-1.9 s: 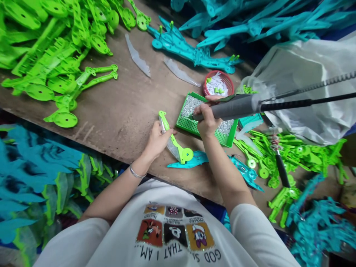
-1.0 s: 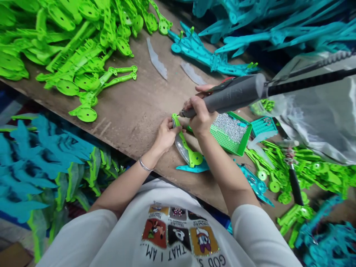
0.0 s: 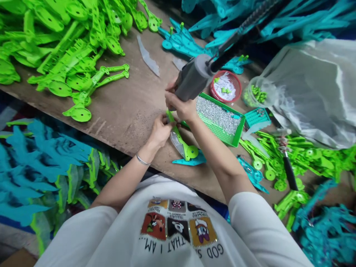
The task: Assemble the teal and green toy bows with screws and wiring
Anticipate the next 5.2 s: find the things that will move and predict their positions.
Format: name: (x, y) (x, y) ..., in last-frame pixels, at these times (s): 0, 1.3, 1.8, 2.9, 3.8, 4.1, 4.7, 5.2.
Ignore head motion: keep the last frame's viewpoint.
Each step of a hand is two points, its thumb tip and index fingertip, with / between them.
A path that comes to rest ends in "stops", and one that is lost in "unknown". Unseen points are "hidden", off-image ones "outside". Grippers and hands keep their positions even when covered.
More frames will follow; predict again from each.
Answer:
gray electric screwdriver: (190, 80) (294, 133) (281, 135) stops
teal bow body: (201, 158) (202, 151) (214, 155) (214, 155) (199, 150) (198, 154) (195, 153) (195, 153)
green bow limb with clear blade: (180, 139) (176, 131) (196, 146) stops
green bow limb shell: hidden (334, 222) (297, 205) (293, 204) (264, 190) (247, 184) (239, 182) (249, 183)
thin red and blue wires: hidden hidden (241, 193) (215, 187) (209, 182) (208, 185) (208, 191) (207, 195)
left hand: (180, 121)/(172, 116) (176, 153)/(178, 134) (213, 183)/(221, 186) (201, 184)/(204, 185) (220, 172)/(237, 162) (219, 182)/(236, 169) (217, 182)/(229, 174) (223, 184)/(233, 175)
right hand: (159, 90)/(168, 89) (250, 144)/(263, 125) (301, 199)/(298, 194) (264, 193)/(257, 186) (257, 184)/(249, 181) (244, 180)/(236, 176) (235, 179)/(230, 174) (209, 203)/(204, 200)

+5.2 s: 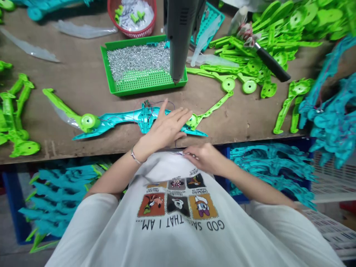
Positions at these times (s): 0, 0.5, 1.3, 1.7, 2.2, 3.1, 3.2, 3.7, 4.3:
teal bow body: (146, 118) (144, 117) (133, 120) stops
green bow limb shell: (209, 113) (209, 113) (198, 122) (196, 123) (193, 125) (198, 121) (195, 123) (198, 120) (199, 118)
thin red and blue wires: (179, 149) (172, 124) (191, 90) (187, 90) (186, 92) (181, 95) (179, 99) (157, 110) (158, 108)
left hand: (189, 130)/(195, 114) (113, 115)/(104, 107) (196, 145)/(192, 125) (196, 147)/(191, 124) (195, 147)/(194, 127) (194, 148)/(193, 128) (195, 147)/(190, 133) (192, 133)/(193, 130) (188, 129)/(189, 124)
right hand: (185, 154)/(184, 154) (193, 142)/(184, 138) (196, 120)/(198, 112) (192, 121)/(191, 116) (193, 120)/(189, 117) (197, 123)/(194, 123) (197, 122)/(194, 124) (201, 123)/(191, 125) (201, 121)/(199, 109)

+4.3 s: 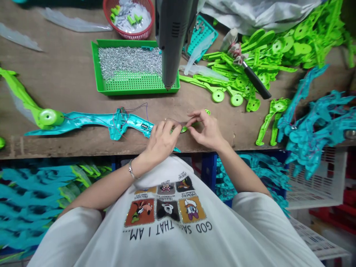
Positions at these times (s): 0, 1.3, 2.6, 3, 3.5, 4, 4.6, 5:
green bow limb shell: (188, 125) (195, 122) (194, 122) (194, 122) (194, 122) (193, 122) (179, 131) (178, 133)
thin red and blue wires: (147, 112) (147, 110) (146, 109) (147, 109) (147, 109) (147, 109) (142, 111) (140, 111)
left hand: (177, 135)/(178, 130) (174, 138)/(183, 139) (176, 137)/(183, 138) (176, 137)/(184, 140) (176, 136)/(183, 138) (175, 137)/(182, 135) (167, 144)/(168, 134) (170, 142)/(169, 138)
right hand: (190, 128)/(188, 117) (200, 122)/(201, 117) (201, 120)/(202, 113) (200, 121)/(201, 116) (202, 122)/(198, 120) (200, 124)/(195, 122) (181, 133)/(180, 133) (179, 133)/(180, 136)

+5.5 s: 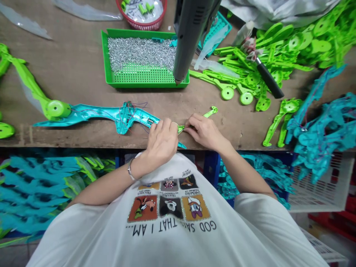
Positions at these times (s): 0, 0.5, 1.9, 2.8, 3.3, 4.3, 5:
green bow limb shell: (184, 128) (184, 129) (183, 131) (188, 126) (187, 128) (199, 120) (199, 120)
thin red and blue wires: (145, 105) (146, 107) (140, 104) (138, 106) (135, 107) stops
left hand: (174, 132)/(174, 134) (177, 133)/(175, 133) (174, 129)/(173, 133) (165, 124)/(165, 127) (164, 122)/(164, 125) (159, 122)/(160, 125) (150, 122)/(152, 125)
right hand: (186, 128)/(187, 130) (185, 128)/(187, 130) (187, 128)/(180, 128) (185, 128)/(176, 126) (184, 127)/(181, 129) (184, 129)/(175, 128) (171, 133)/(160, 125)

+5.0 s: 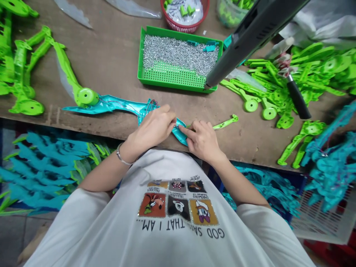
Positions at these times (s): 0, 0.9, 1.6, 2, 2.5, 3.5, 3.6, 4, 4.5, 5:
translucent plastic blade: hidden hidden hidden hidden (294, 118) (217, 135) (217, 135) (214, 134) (216, 133) (217, 133)
left hand: (171, 121)/(172, 125) (179, 120)/(177, 122) (178, 136)/(176, 127) (177, 136)/(176, 125) (178, 136)/(175, 126) (192, 152)/(199, 133) (192, 150)/(201, 135) (191, 147)/(198, 136) (192, 148)/(198, 137) (188, 144)/(196, 123)
right hand: (188, 135)/(178, 126) (187, 133)/(178, 127) (239, 74)/(234, 67) (243, 60)/(240, 57) (277, 120)/(291, 114) (216, 129)/(223, 130) (215, 129)/(222, 130) (219, 123)/(224, 131) (230, 116)/(238, 127) (249, 107)/(246, 100)

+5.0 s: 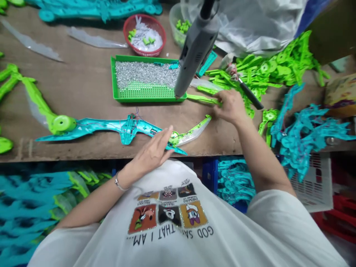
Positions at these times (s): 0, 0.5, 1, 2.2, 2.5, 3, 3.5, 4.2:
teal bow body: (128, 129) (128, 129) (128, 129) (128, 129) (128, 129) (128, 129) (116, 125) (113, 123)
green bow limb cover: (206, 100) (213, 139) (199, 134) (194, 129) (195, 130) (195, 130) (191, 132) (193, 126)
left hand: (171, 149)/(173, 129) (192, 161)/(192, 144) (187, 147)/(190, 139) (183, 146)/(187, 131) (182, 145)/(187, 132) (183, 144)/(186, 127) (176, 144)/(175, 139) (175, 137)/(173, 135)
right hand: (217, 107)/(213, 102) (200, 149)/(205, 145) (214, 117)/(217, 117) (208, 116)/(213, 117) (207, 115)/(212, 117) (196, 122)/(198, 125) (194, 126)/(196, 123) (177, 138)/(182, 133)

